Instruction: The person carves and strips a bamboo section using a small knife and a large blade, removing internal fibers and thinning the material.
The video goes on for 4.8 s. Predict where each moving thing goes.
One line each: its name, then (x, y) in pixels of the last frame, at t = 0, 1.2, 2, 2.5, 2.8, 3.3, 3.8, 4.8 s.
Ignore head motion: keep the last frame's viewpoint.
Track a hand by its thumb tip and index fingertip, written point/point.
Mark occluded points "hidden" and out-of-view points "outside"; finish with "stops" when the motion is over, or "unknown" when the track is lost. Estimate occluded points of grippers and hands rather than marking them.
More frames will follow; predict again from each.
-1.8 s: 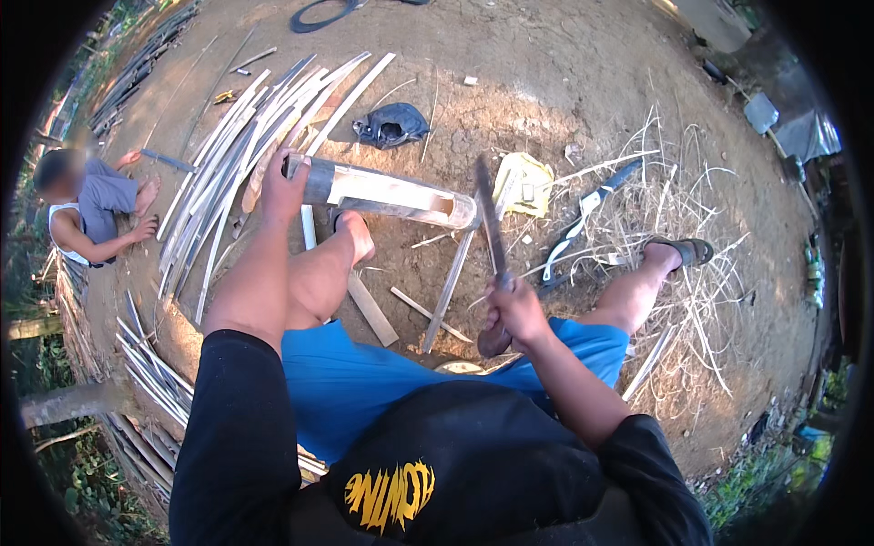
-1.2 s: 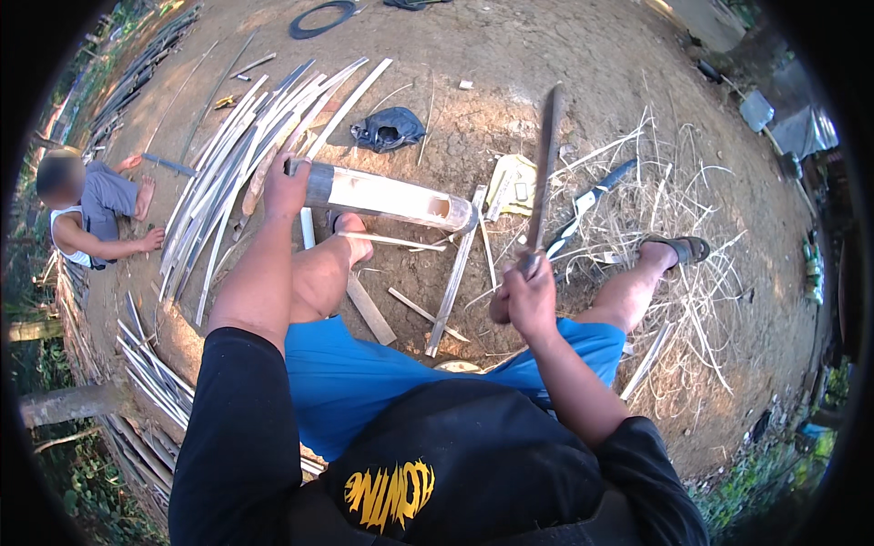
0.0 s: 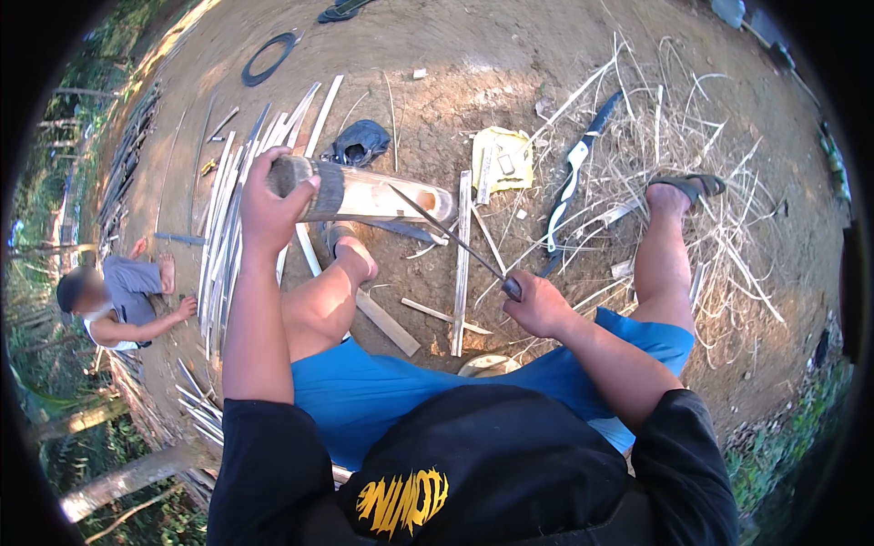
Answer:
bamboo tube with a carved slot: (366, 195) (354, 179) (358, 178) (348, 174) (338, 178) (338, 180) (332, 186) (323, 205)
large machete with a wooden handle: (466, 247) (428, 251) (485, 272) (474, 247) stops
left hand: (312, 182)/(289, 154) (293, 166)/(284, 149) (300, 167)/(292, 144) (303, 172)/(288, 145) (295, 182)/(280, 153) (307, 192)/(292, 152) (306, 199)/(288, 171) (309, 171)/(280, 149)
right hand: (502, 304)/(513, 291) (481, 288)/(486, 282) (518, 305)/(519, 294) (380, 221)/(376, 204) (376, 221)/(379, 211) (377, 224)/(378, 218) (379, 227)/(384, 223) (472, 315)/(481, 297)

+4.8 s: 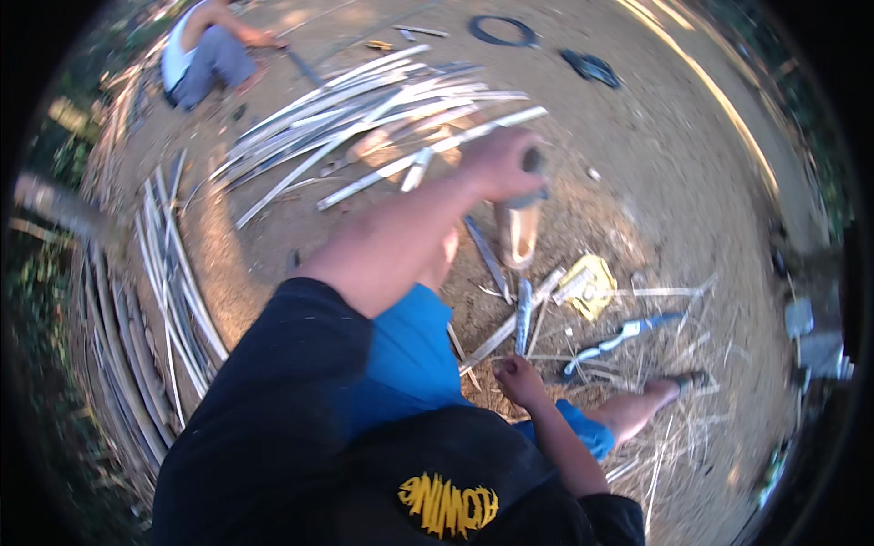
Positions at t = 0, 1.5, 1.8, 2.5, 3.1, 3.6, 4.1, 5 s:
bamboo tube with a carved slot: (520, 212) (549, 230) (548, 229) (557, 236) (570, 236) (541, 229) (551, 222) (564, 327)
small curved knife with a pale handle: hidden (333, 288) (325, 274) (578, 153) (625, 190) (621, 333) (594, 354) (562, 331)
left hand: (546, 185)/(536, 140) (330, 275)/(314, 283) (333, 271)/(322, 274) (581, 212)/(590, 211) (584, 241)/(597, 178) (575, 201)/(566, 147) (541, 167)/(513, 129) (548, 346)/(543, 345)
right hand: (494, 371)/(505, 362) (577, 245)/(598, 222) (572, 248)/(592, 227) (594, 220)/(610, 197) (623, 225)/(620, 205) (600, 366)/(599, 350) (574, 384)/(587, 362) (558, 349)/(552, 344)

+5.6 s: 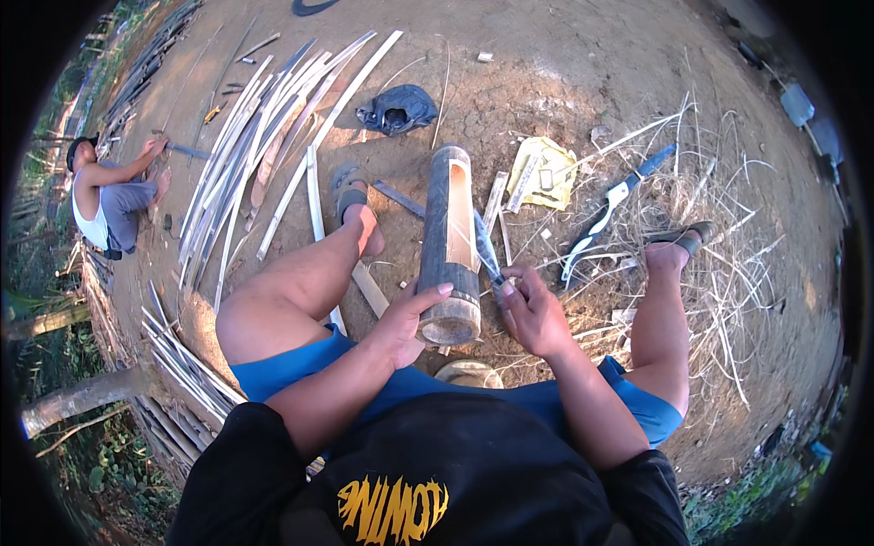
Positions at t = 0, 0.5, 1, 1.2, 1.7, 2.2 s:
small curved knife with a pale handle: (493, 268) (461, 271) (461, 272) (469, 270) (479, 270) (480, 272)
left hand: (449, 286)/(455, 277) (445, 300)/(449, 285) (449, 302)/(448, 286) (460, 301)/(452, 287) stops
right hand: (506, 291)/(506, 278) (486, 288)/(484, 276) (486, 292)/(483, 274) (493, 289)/(492, 273) (509, 293)/(506, 277) (502, 294)/(501, 277)

